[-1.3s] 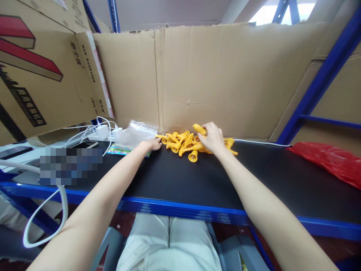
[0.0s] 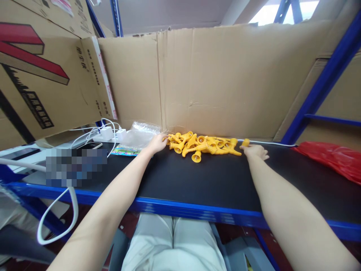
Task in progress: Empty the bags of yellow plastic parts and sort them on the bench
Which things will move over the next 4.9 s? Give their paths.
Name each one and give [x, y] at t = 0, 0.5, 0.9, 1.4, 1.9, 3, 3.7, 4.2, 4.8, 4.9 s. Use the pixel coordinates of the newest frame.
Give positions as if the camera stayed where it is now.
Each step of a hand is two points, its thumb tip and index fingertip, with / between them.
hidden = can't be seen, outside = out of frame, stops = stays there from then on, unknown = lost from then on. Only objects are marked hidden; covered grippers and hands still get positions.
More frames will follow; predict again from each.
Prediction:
yellow bell-shaped corkscrew cap: [245, 143] [241, 138] [239, 139] stops
yellow bell-shaped corkscrew cap: hidden hidden hidden [238, 135] [220, 109] [197, 138] stops
yellow T-handle corkscrew: hidden hidden hidden [231, 135] [208, 128] [179, 137] stops
left hand: [166, 139]/[170, 138] [165, 139]/[169, 138] [165, 139]/[169, 138] [166, 135]/[172, 132] [183, 136]/[186, 127] [179, 141]/[180, 136] stops
right hand: [241, 147]/[246, 147] [240, 144]/[242, 144] [241, 140]/[242, 141] [228, 136]/[236, 132] [213, 115]/[217, 109] [195, 141]/[193, 137] [195, 142]/[192, 138] stops

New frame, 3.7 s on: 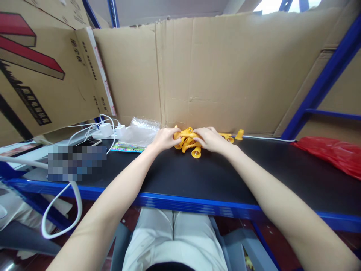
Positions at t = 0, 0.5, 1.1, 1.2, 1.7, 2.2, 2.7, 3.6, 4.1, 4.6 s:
yellow bell-shaped corkscrew cap: [195, 135] [194, 136] [195, 136] [195, 136] [199, 134] [223, 119] [253, 140] [246, 134] [243, 133] [243, 134]
yellow T-handle corkscrew: [179, 135] [179, 135] [179, 136] [179, 136] [178, 134] [174, 133] [174, 133] [174, 132] [168, 123] [155, 122]
left hand: [179, 138]/[180, 133] [179, 139]/[181, 134] [178, 139]/[180, 134] [179, 139]/[180, 134] [178, 137]/[179, 133] [175, 135]/[175, 131] [175, 135]/[175, 131] [175, 134]/[175, 130] [168, 128]/[169, 124] [157, 131]/[161, 125]
right hand: [195, 138]/[192, 134] [194, 138]/[192, 136] [195, 140]/[192, 136] [196, 139]/[193, 135] [197, 137]/[196, 133] [219, 122]/[222, 119] [249, 143]/[252, 142] [242, 138]/[244, 138] [241, 138]/[240, 139] [240, 138]/[241, 139]

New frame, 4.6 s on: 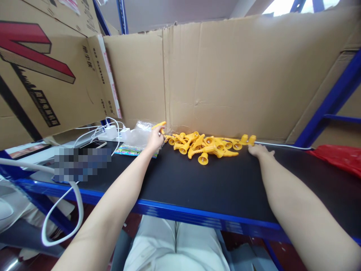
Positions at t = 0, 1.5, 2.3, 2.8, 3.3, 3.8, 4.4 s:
yellow T-handle corkscrew: [160, 126] [168, 136] hidden hidden hidden hidden hidden
yellow bell-shaped corkscrew cap: [237, 145] [237, 145] [237, 142] [242, 129] [197, 131] stops
yellow T-handle corkscrew: hidden hidden [226, 140] [227, 126] [180, 128] [184, 131] [183, 131]
left hand: [161, 135]/[165, 128] [168, 141]/[171, 136] [172, 131]/[174, 130] [172, 131]/[176, 126] [180, 132]/[183, 123] [186, 136]/[189, 129] [186, 137]/[187, 130]
right hand: [249, 145]/[250, 145] [249, 148]/[252, 149] [231, 142]/[239, 145] [237, 129]/[241, 132] [200, 137]/[196, 131] [199, 136]/[199, 134] [201, 135]/[198, 133]

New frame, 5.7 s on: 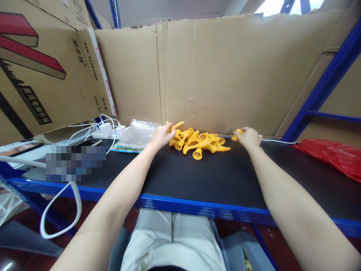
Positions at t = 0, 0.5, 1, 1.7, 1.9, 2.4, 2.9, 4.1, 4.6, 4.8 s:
yellow bell-shaped corkscrew cap: [239, 132] [236, 139] [229, 135] stops
yellow T-handle corkscrew: [174, 127] [174, 127] [171, 124] [154, 122] [156, 122] [165, 128] [163, 133] hidden hidden hidden
yellow bell-shaped corkscrew cap: [221, 141] [221, 141] [221, 141] [221, 141] [221, 141] [221, 141] [221, 141] [229, 132] [192, 125] [192, 128]
yellow T-handle corkscrew: hidden hidden hidden hidden hidden hidden hidden [216, 130] [175, 121] [173, 125]
left hand: [174, 130]/[172, 126] [173, 130]/[172, 126] [171, 127]/[170, 124] [159, 127]/[159, 120] [162, 126]/[161, 120] [166, 137]/[169, 131] [162, 139]/[167, 134] [163, 132]/[165, 128] [175, 128]/[177, 116] [174, 129]/[176, 121]
right hand: [235, 132]/[240, 132] [236, 143]/[237, 144] [229, 142]/[228, 140] [228, 141]/[228, 140] [228, 141]/[227, 140] [228, 141]/[227, 141] [225, 136]/[224, 139] [223, 132]/[225, 132] [197, 130]/[192, 121] [193, 131]/[189, 125]

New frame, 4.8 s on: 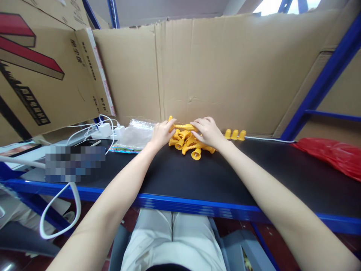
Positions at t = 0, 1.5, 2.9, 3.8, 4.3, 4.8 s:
yellow bell-shaped corkscrew cap: [191, 127] [226, 119] [243, 138] [229, 137] stops
yellow T-handle corkscrew: [172, 125] [167, 128] [156, 124] [163, 127] [163, 126] [163, 131]
left hand: [173, 128]/[175, 121] [167, 130]/[166, 130] [162, 128]/[160, 125] [164, 137]/[166, 129] [165, 138]/[166, 128] [166, 142]/[168, 134]
right hand: [192, 131]/[189, 125] [223, 121]/[226, 117] [238, 143]/[243, 144] [230, 141]/[234, 144] [233, 142]/[233, 144] [232, 143]/[232, 143]

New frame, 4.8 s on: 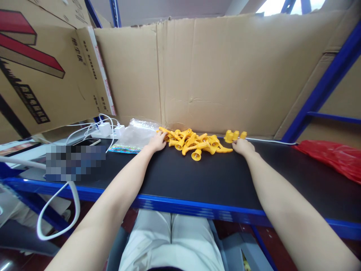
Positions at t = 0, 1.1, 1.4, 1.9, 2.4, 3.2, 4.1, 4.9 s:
yellow bell-shaped corkscrew cap: hidden [213, 120] [201, 115] [197, 123] [193, 125] [200, 127] hidden [236, 139]
yellow T-handle corkscrew: [224, 150] [222, 139] [197, 136] [176, 124] [173, 126] [178, 128] [163, 124] [151, 120]
left hand: [166, 142]/[168, 134] [173, 130]/[177, 126] [185, 133]/[186, 125] [178, 130]/[179, 123] [174, 130]/[175, 124] [179, 132]/[179, 126] [164, 129]/[167, 124] [156, 126]/[157, 117]
right hand: [233, 144]/[233, 145] [216, 129]/[216, 126] [196, 126]/[197, 122] [195, 124]/[195, 125] [195, 131]/[196, 124] [201, 128]/[198, 127] unknown

